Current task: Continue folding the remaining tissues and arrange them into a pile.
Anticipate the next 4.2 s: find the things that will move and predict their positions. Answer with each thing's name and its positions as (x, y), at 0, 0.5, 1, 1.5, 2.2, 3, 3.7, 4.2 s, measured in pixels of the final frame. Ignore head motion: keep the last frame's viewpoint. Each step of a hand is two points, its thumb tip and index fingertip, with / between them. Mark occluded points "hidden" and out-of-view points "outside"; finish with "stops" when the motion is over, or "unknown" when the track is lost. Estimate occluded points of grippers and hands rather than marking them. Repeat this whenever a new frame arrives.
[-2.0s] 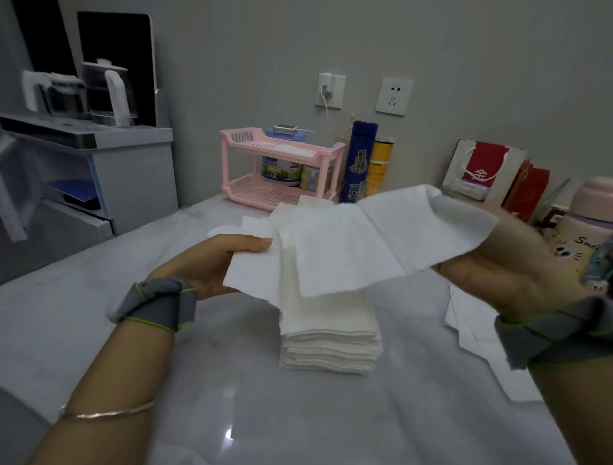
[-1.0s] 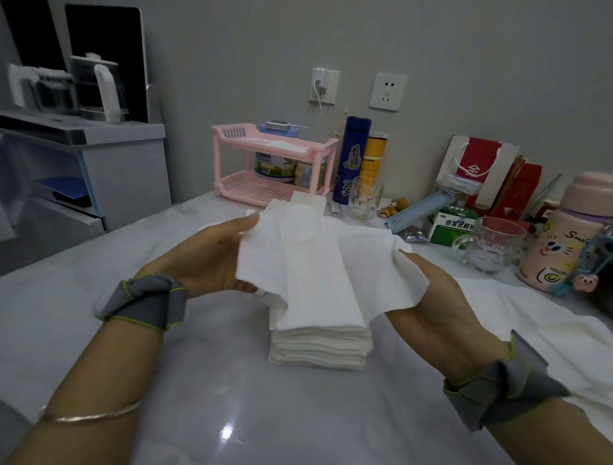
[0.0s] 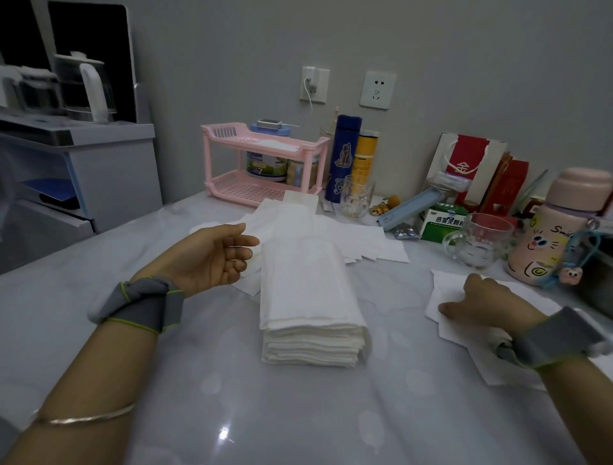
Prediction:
white tissue: (364, 331) (364, 331) hidden hidden hidden (380, 304) (350, 248) (316, 274)
white tissue: (469, 302) (473, 269) (327, 139) (268, 243) (267, 268) (270, 268) (264, 269) (258, 270)
left hand: (246, 227)/(258, 246) (247, 227)/(260, 244) (237, 202)/(269, 238) (234, 218)/(249, 221) (245, 239)/(260, 242) (249, 235)/(260, 241) stops
right hand: (437, 302)/(465, 285) (466, 235)/(464, 248) (356, 118)/(338, 116) (316, 239)/(325, 233) (342, 252)/(343, 278) (342, 257)/(343, 281) (373, 177)/(345, 207) (364, 194)/(341, 205)

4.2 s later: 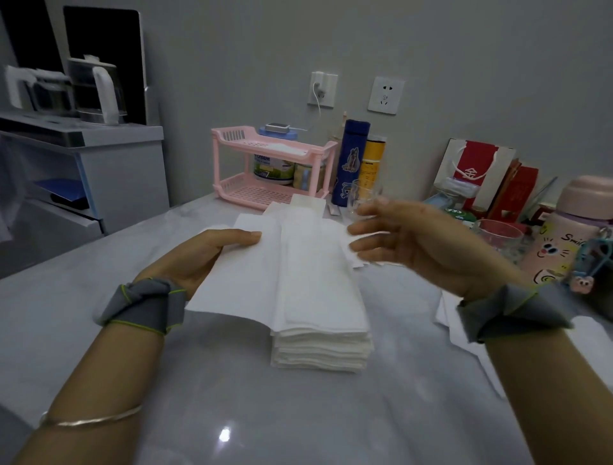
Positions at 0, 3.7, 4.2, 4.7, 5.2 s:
white tissue: (268, 273) (316, 281) (319, 286) stops
white tissue: hidden (388, 279) (374, 338) stops
white tissue: hidden hidden (479, 319) (476, 319) (474, 234)
left hand: (259, 238)/(272, 246) (261, 208)/(302, 256) (241, 225)/(253, 234) stops
right hand: (377, 200)/(353, 211) (402, 239)/(388, 244) (438, 309)/(459, 304) (467, 292)/(474, 296) (502, 186)/(492, 186)

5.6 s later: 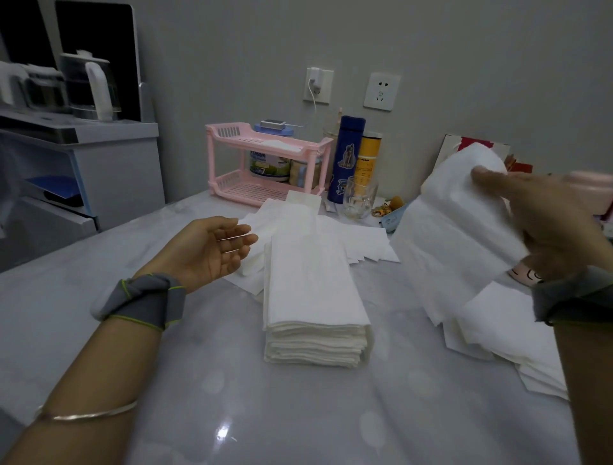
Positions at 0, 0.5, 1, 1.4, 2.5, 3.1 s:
white tissue: (368, 334) (368, 334) hidden hidden (364, 288) (382, 269)
white tissue: (458, 230) (317, 193) (297, 247) (279, 261) (271, 274) (269, 272)
left hand: (240, 223)/(251, 231) (249, 217)/(264, 223) (252, 220)/(272, 225) (239, 229)/(256, 241) (230, 266)/(254, 262) (256, 234)/(264, 251)
right hand: (473, 162)/(472, 182) (374, 165)/(346, 163) (332, 203)/(318, 207) (324, 235)/(333, 236) (355, 243)/(349, 263) (387, 234)/(368, 242)

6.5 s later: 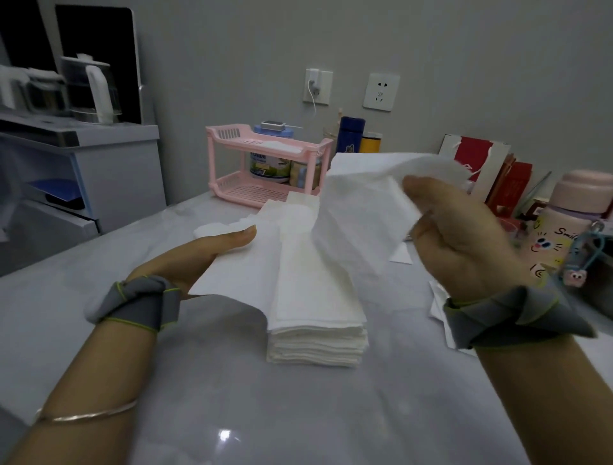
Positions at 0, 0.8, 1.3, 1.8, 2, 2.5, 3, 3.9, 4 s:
white tissue: (263, 268) (255, 271) (255, 271) (255, 262) (247, 268) (251, 270) (256, 269) (263, 264) (264, 267)
white tissue: (378, 206) (346, 265) (341, 267) (339, 252) (349, 228) (346, 269) (347, 262) (341, 254) (332, 239)
left hand: (259, 225)/(264, 242) (251, 228)/(263, 249) (252, 229)/(267, 248) (246, 231)/(266, 235) (248, 249)/(269, 245) (247, 253)/(269, 249) (249, 257)/(275, 248) (251, 241)/(276, 238) (253, 242)/(277, 238)
right hand: (401, 181)/(412, 173) (369, 276)/(366, 267) (362, 269)/(369, 249) (360, 259)/(363, 226) (371, 237)/(376, 202) (383, 258)/(394, 246) (393, 253)/(404, 250) (372, 253)/(373, 241) (358, 238)/(363, 229)

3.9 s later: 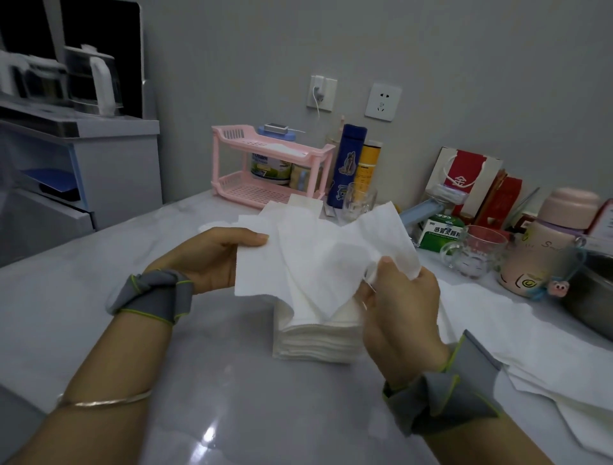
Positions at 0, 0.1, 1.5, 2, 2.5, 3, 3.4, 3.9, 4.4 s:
white tissue: (268, 264) (269, 267) (261, 266) (263, 265) (316, 282) (320, 291) stops
white tissue: (345, 257) (337, 242) (338, 273) (341, 273) (374, 338) stops
white tissue: hidden hidden hidden hidden hidden (363, 244) (360, 243) (360, 209) hidden
left hand: (263, 241)/(286, 239) (265, 242)/(287, 239) (263, 238)/(277, 238) (265, 230)/(281, 237) (265, 211)/(302, 263) (247, 234)/(253, 238) (262, 241)/(266, 244) (261, 238)/(265, 240) unknown
right hand: (378, 256)/(380, 245) (366, 242)/(372, 234) (374, 274)/(373, 252) (368, 282)/(363, 256) (427, 257)/(425, 257) (365, 262)/(365, 236) (374, 252)/(366, 256) (405, 182)/(395, 190) unknown

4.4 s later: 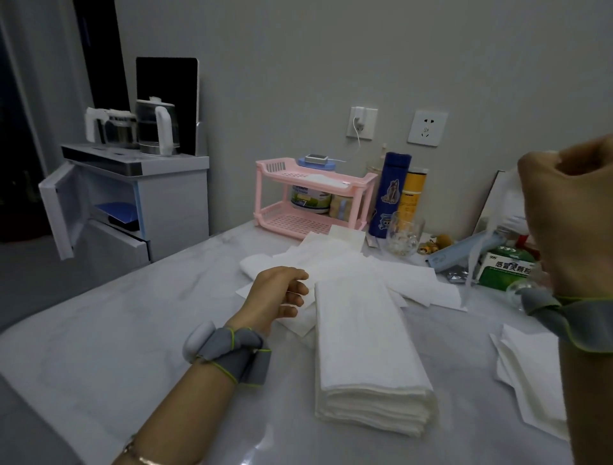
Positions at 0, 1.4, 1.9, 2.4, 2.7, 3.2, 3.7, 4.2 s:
white tissue: (434, 398) hidden hidden hidden hidden hidden hidden (411, 340)
white tissue: hidden (313, 306) (300, 290) (305, 316) (315, 312) (320, 310) stops

